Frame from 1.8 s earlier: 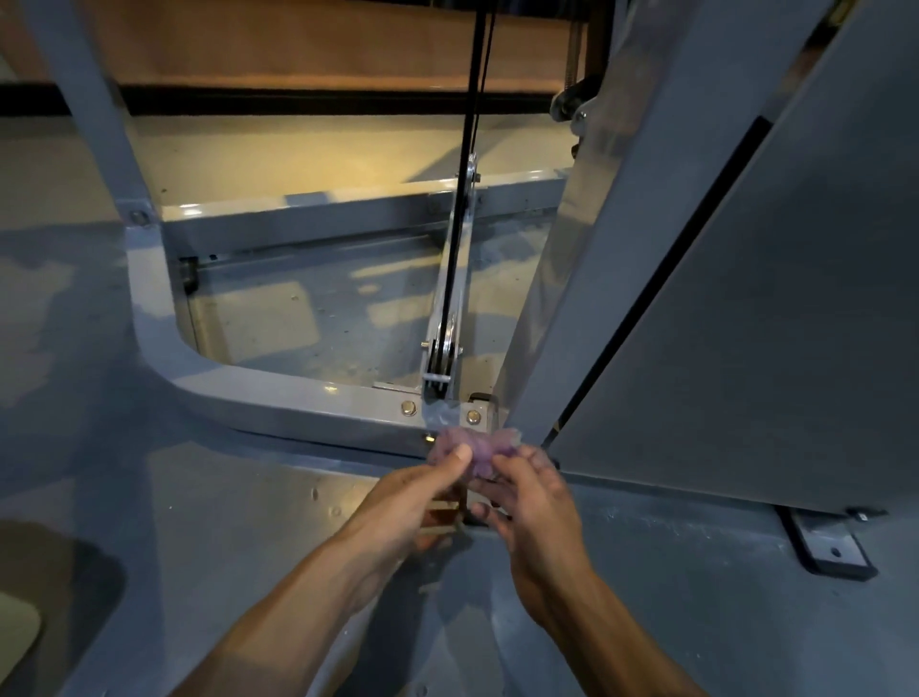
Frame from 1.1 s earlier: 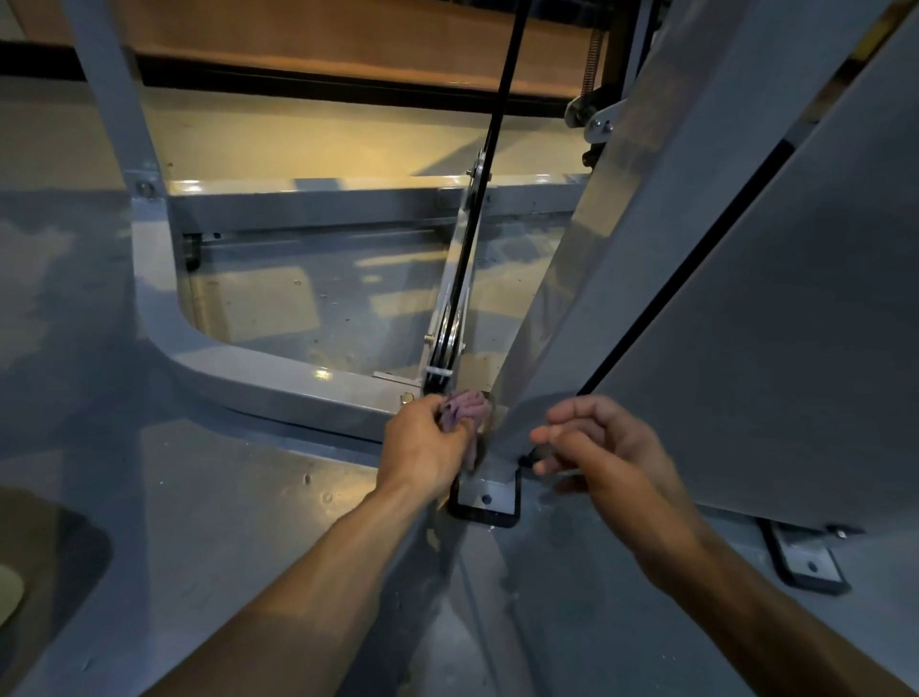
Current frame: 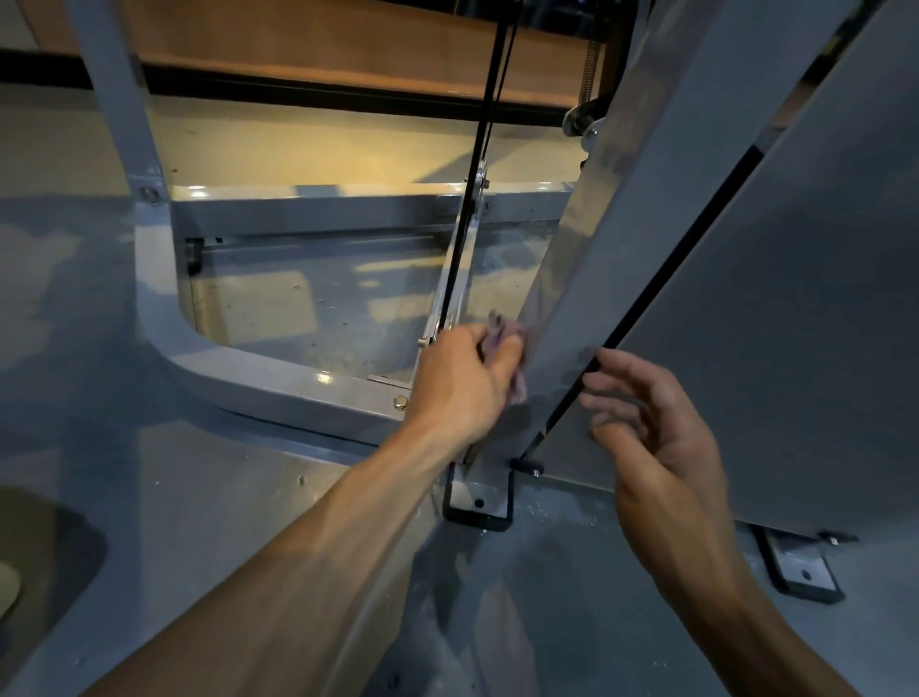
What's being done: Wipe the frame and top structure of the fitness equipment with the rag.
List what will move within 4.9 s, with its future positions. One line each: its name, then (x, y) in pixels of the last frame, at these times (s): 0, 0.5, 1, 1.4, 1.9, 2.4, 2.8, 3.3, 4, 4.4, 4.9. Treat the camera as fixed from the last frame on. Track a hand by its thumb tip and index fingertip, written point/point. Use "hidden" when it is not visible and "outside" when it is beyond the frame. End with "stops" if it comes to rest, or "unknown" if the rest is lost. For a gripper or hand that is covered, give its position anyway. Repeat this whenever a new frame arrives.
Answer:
purple rag: (505, 352) (572, 234) (568, 207) (629, 106) (661, 50) (617, 70) outside (618, 56) (525, 261) (640, 29) (513, 296)
left hand: (512, 334)/(516, 358) (575, 229)/(585, 266) (577, 232)/(577, 226) (624, 140)/(629, 86) (634, 126)/(637, 45) (612, 114)/(629, 100) (649, 38)/(662, 33) (603, 108)/(627, 95) (532, 285)/(547, 280) (616, 85)/(636, 69) (512, 313)/(522, 324)
right hand: (600, 425)/(597, 358) (609, 392)/(615, 320) (668, 307)/(674, 198) (635, 336)/(651, 215) (667, 332)/(673, 202) (684, 316)/(697, 171) (694, 305)/(705, 157) (705, 309)/(717, 152) (685, 334)/(687, 191) (651, 354)/(657, 226) (631, 383)/(631, 259)

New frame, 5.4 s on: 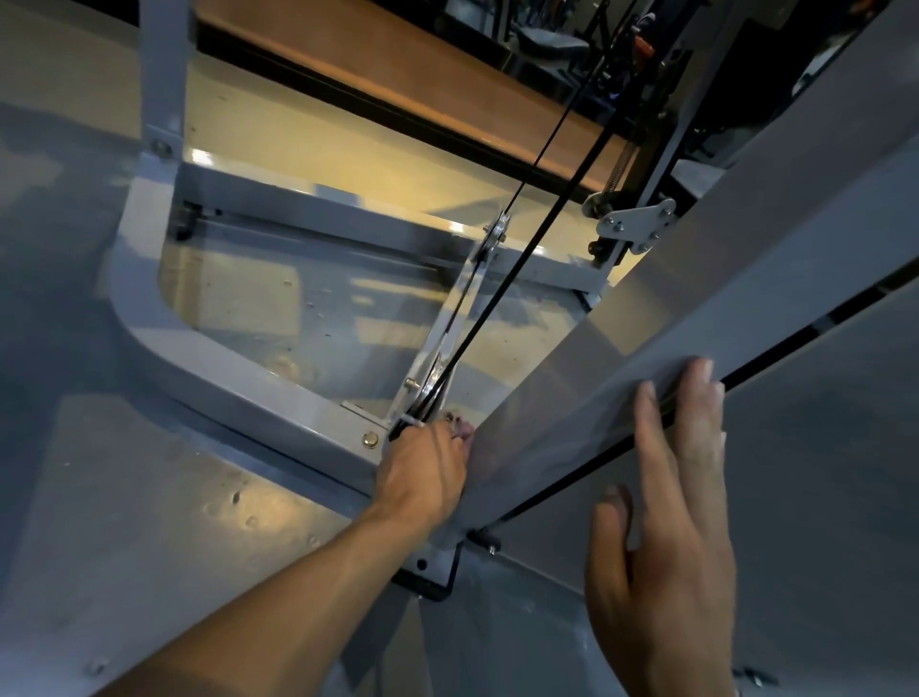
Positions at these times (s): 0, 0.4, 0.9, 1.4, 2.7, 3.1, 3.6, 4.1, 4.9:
purple rag: (459, 428) (465, 433) (540, 372) (463, 436) (552, 352) (487, 415) hidden hidden (753, 175)
left hand: (458, 429)/(453, 445) (447, 445)/(449, 444) (537, 367)/(555, 378) (457, 434)/(450, 437) (523, 348)/(542, 330) (465, 409)/(475, 426) unknown
right hand: (627, 502)/(655, 385) (624, 504)/(649, 386) (616, 509)/(636, 391) (624, 511)/(645, 399) (587, 498)/(627, 390) (598, 502)/(636, 393) unknown

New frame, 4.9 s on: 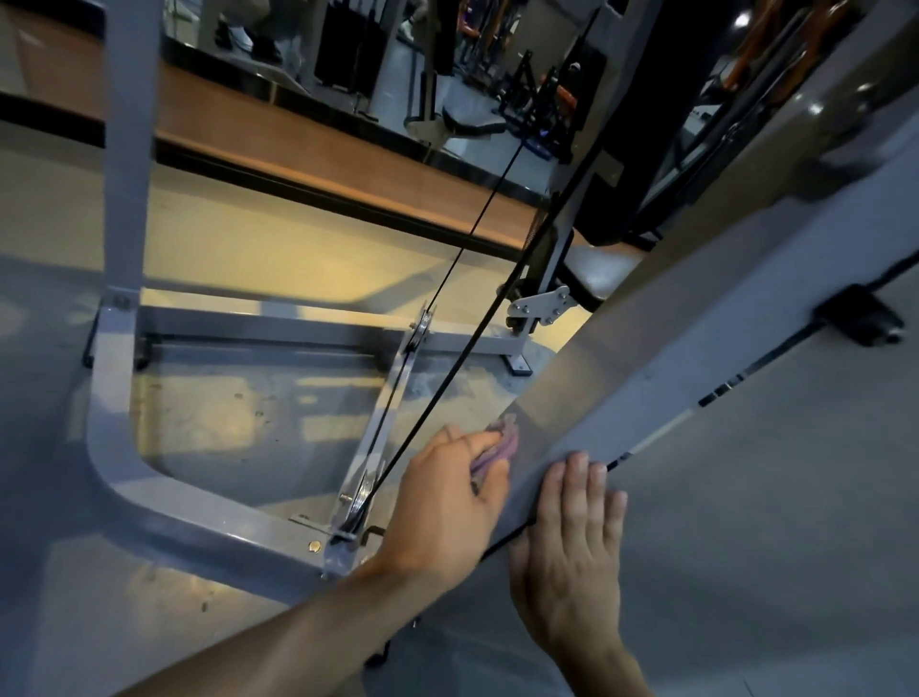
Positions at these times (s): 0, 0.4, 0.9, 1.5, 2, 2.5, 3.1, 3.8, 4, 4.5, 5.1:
purple rag: (495, 448) (513, 434) (503, 434) (712, 251) (774, 113) (818, 82) (881, 78) (711, 181) (568, 334) (513, 392) (470, 449)
left hand: (504, 448)/(509, 412) (514, 434)/(546, 439) (506, 443)/(528, 437) (704, 263)/(722, 238) (756, 121)/(777, 95) (786, 62)/(818, 39) (802, 120)/(884, 47) (669, 203)/(699, 160) (542, 352)/(567, 331) (493, 405)/(516, 384) (462, 452)/(479, 434)
right hand: (532, 522)/(564, 454) (568, 566)/(565, 464) (639, 441)/(706, 356) (639, 433)/(696, 351) (640, 433)/(694, 352) (649, 436)/(702, 351) (623, 447)/(695, 349) (615, 445)/(697, 352) (614, 445)/(701, 355) (611, 440)/(700, 354) (603, 441)/(701, 356)

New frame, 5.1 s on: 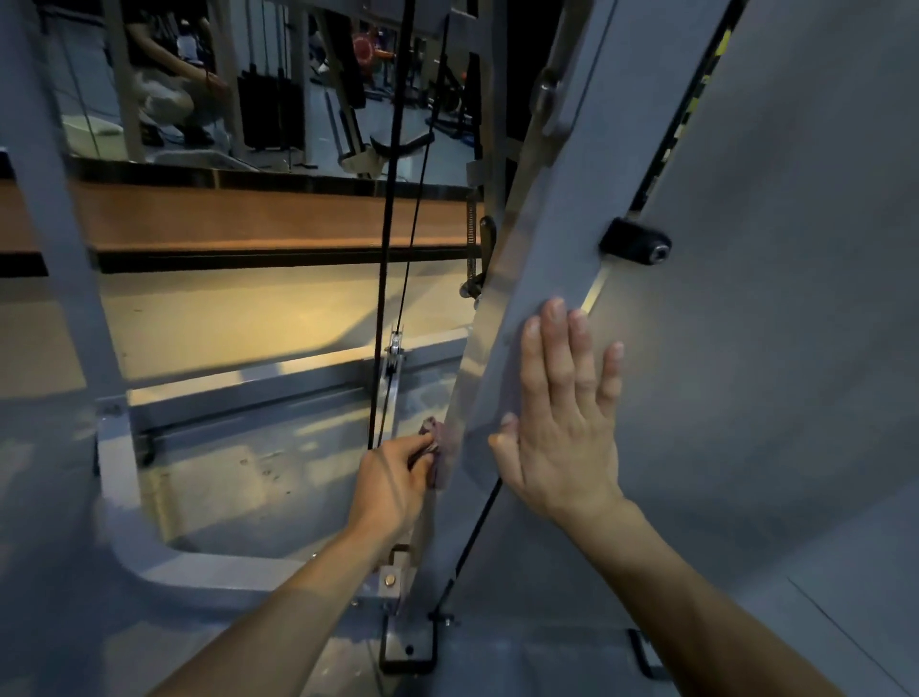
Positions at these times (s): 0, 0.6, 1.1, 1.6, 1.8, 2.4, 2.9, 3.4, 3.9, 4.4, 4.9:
purple rag: (431, 448) (522, 374) outside hidden hidden hidden hidden hidden hidden hidden hidden
left hand: (424, 454)/(436, 433) (497, 362)/(551, 328) unknown
right hand: (510, 408)/(540, 314) (552, 427)/(529, 371) unknown

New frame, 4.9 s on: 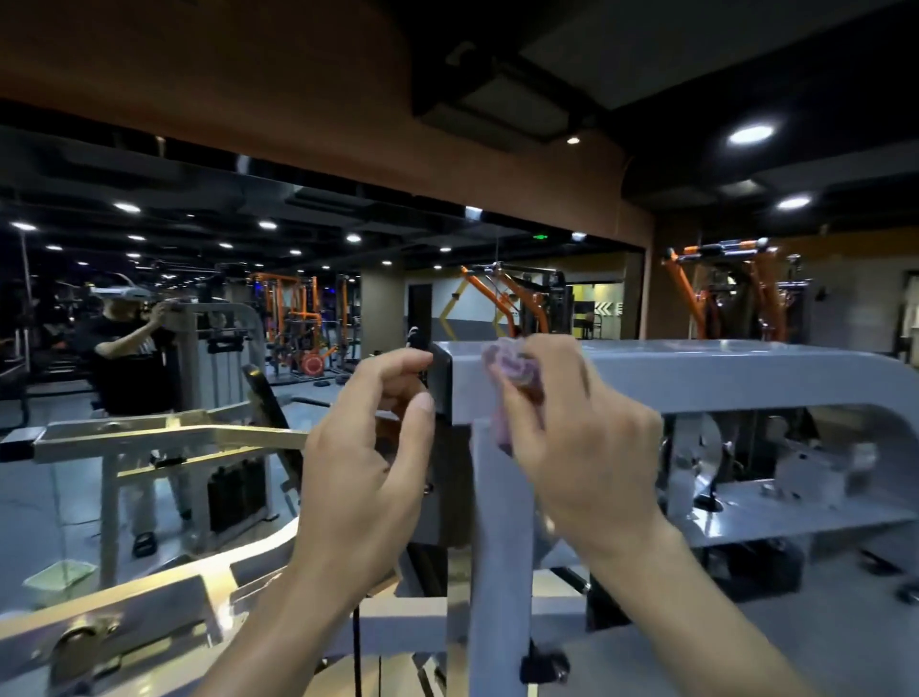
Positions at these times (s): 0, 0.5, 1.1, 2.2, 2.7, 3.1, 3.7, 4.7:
purple rag: (510, 377) (509, 369) (601, 372) (800, 365) (910, 379) (866, 372) outside outside
left hand: (426, 395)/(435, 360) (435, 396)/(448, 347) (435, 405)/(446, 349) (619, 423)/(641, 354) (742, 403)/(758, 341) (810, 402)/(839, 340) (849, 399)/(871, 343) (891, 415)/(902, 358)
right hand: (497, 373)/(526, 363) (499, 363)/(519, 351) (588, 359)/(602, 355) (784, 345)/(794, 342) (898, 362)/(908, 362) (876, 352)/(853, 350) (907, 365)/(917, 365) outside

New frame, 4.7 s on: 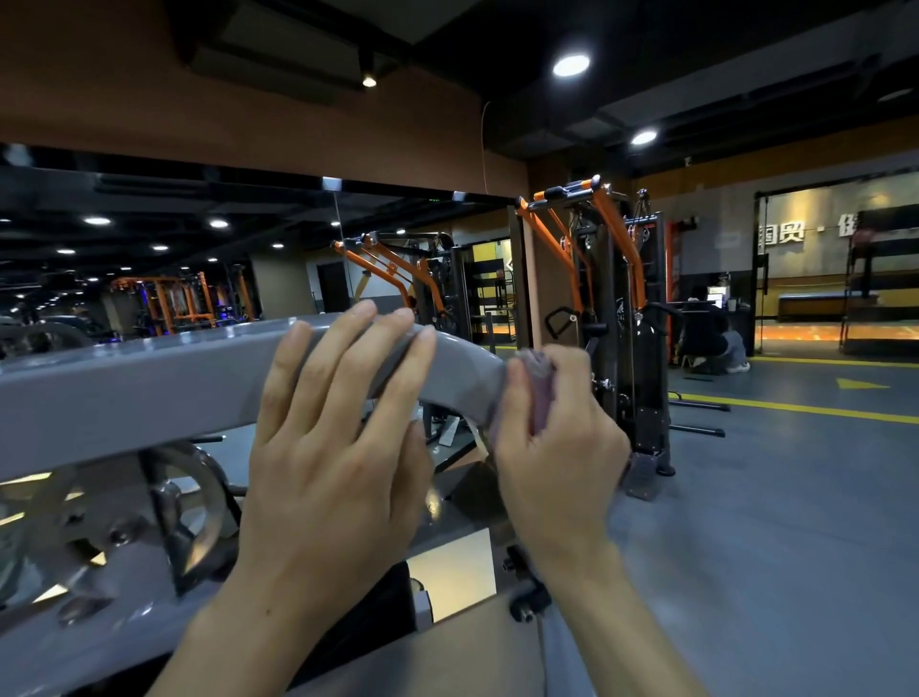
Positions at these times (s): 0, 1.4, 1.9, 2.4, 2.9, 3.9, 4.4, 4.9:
purple rag: (530, 391) (607, 418) (547, 418) (562, 531) (557, 564) (569, 525) (566, 495) (582, 607)
left hand: (402, 403)/(405, 320) (421, 403)/(411, 320) (418, 406)/(408, 320) (419, 406)/(411, 321) (424, 427)/(419, 336) (482, 680)/(509, 591) outside/(487, 635) outside/(497, 616)
right hand: (516, 366)/(525, 370) (599, 412)/(593, 375) (575, 414)/(538, 397) (579, 519)/(556, 514) (562, 548)/(547, 547) (592, 514)/(573, 501) (603, 500)/(566, 483) (625, 598)/(577, 596)

